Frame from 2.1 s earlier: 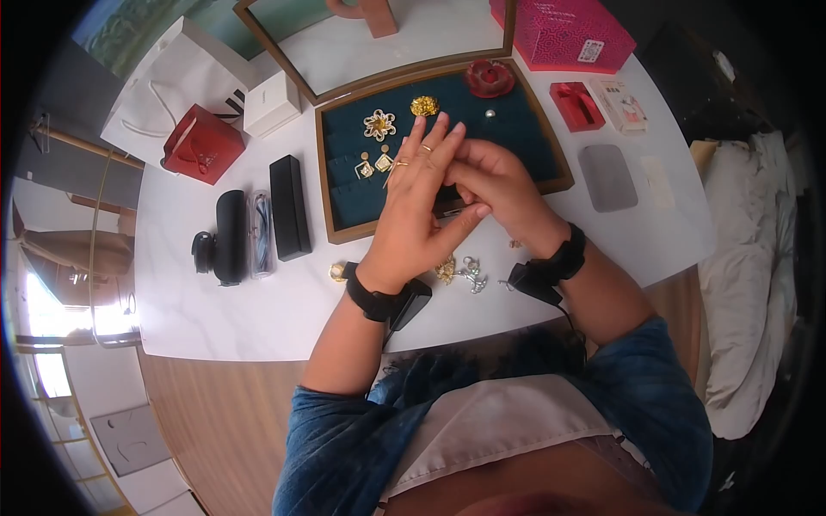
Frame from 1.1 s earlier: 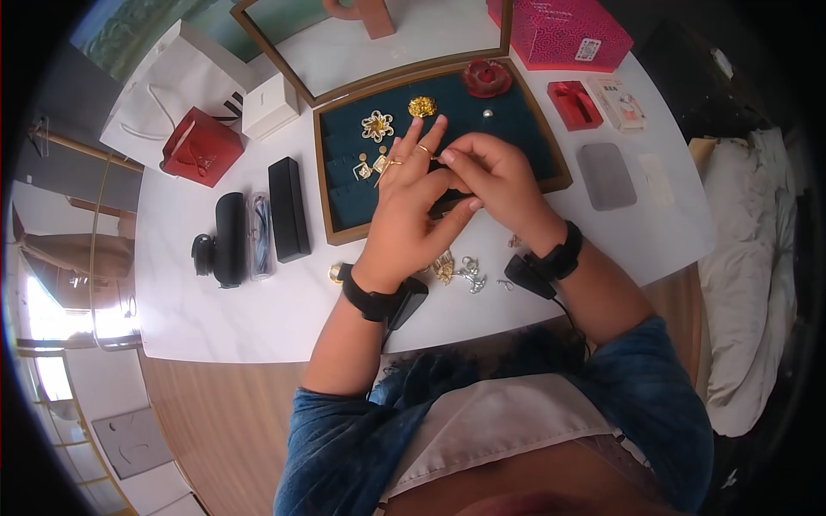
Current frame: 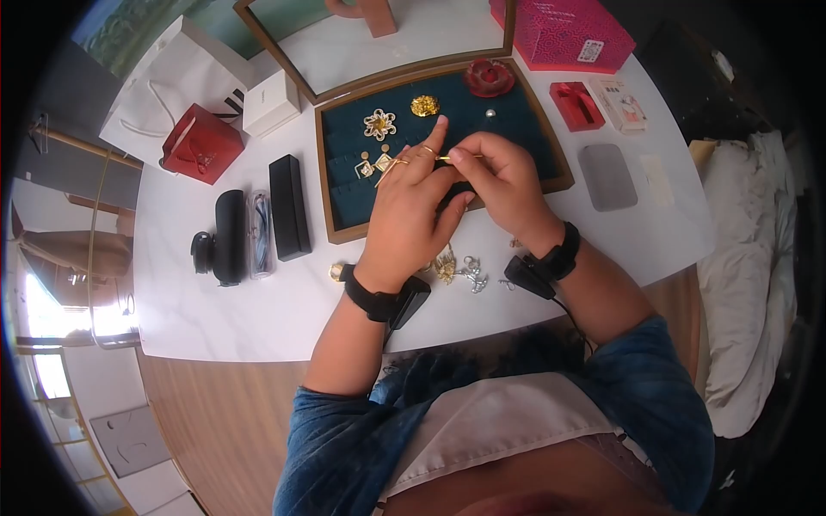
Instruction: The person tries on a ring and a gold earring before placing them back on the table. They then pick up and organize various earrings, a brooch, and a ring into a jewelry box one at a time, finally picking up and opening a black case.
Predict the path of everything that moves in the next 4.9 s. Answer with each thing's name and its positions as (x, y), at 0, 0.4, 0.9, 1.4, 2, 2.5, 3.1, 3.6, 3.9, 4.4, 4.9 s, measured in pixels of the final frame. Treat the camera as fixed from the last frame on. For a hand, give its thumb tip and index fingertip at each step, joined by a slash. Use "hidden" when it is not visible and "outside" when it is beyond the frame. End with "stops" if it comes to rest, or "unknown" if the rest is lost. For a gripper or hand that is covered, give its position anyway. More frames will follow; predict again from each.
gold hoop earring with dangling bar: (431, 152) (437, 153) (446, 160) (456, 170) (432, 148) (428, 162) (426, 164) (428, 166) (428, 166) (425, 168) (418, 158)
gold hoop earring with dangling bar: (399, 163) (400, 163) (408, 171) (422, 178) hidden hidden (429, 195) (431, 195) (427, 196) (426, 196) (408, 178)
left hand: (463, 199)/(464, 173) (458, 197)/(461, 177) (465, 203)/(466, 191) (475, 213)/(487, 203) (415, 163)/(430, 126) (415, 162)/(431, 126) (409, 161)/(435, 123) (412, 161)/(436, 126) (418, 165)/(436, 128) (407, 166)/(436, 127) (455, 188)/(449, 129)
right hand: (453, 155)/(452, 161) (458, 151)/(456, 161) (462, 148)/(460, 161) (457, 146)/(456, 168) (465, 151)/(442, 133) (444, 179)/(439, 154) (444, 175)/(438, 162) (444, 176)/(433, 171) (444, 176)/(433, 167) (442, 178)/(432, 168) (451, 158)/(441, 149)

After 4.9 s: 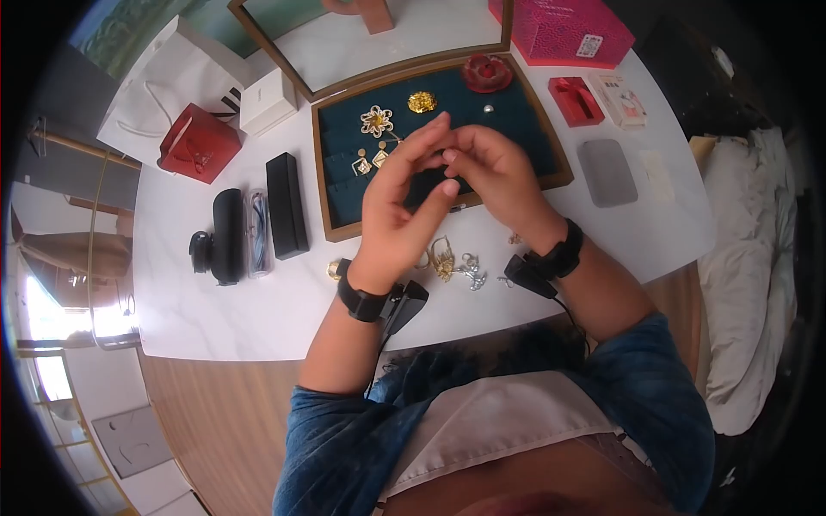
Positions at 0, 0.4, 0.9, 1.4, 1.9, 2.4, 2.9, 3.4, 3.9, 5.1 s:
gold hoop earring with dangling bar: (404, 175) (389, 161) (391, 163) (393, 163) (394, 164) (395, 164) (393, 166) (397, 168) hidden (400, 173)
right hand: (448, 155)/(438, 145) (448, 153)/(440, 148) (450, 150)/(440, 153) (450, 150)/(442, 159) (449, 151)/(439, 158) (447, 152)/(438, 156) (449, 154)/(440, 160) (450, 156)/(441, 160) (450, 156)/(441, 160) (452, 161)/(449, 165)

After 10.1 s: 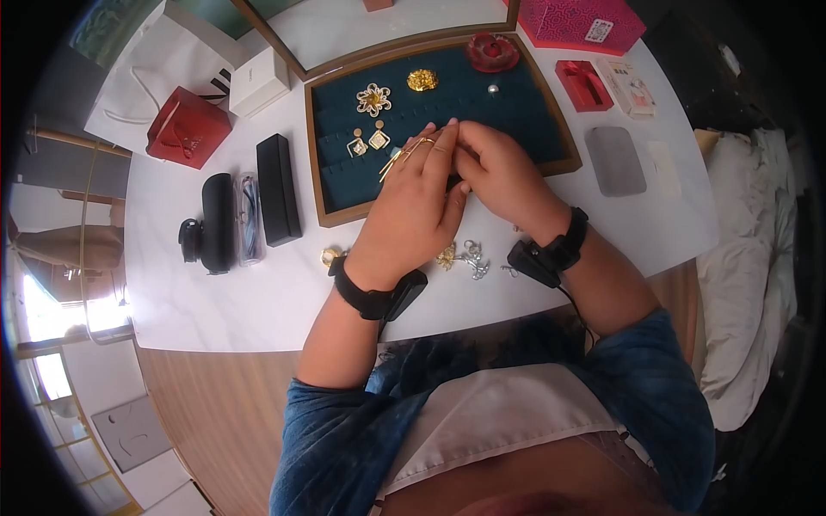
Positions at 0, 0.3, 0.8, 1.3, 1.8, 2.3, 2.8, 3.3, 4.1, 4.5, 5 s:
right hand: (453, 151)/(451, 147) (453, 152)/(453, 149) (448, 157)/(451, 150) (444, 158)/(446, 147) (443, 159)/(446, 147) (442, 160)/(445, 147) (441, 163)/(444, 146) stops

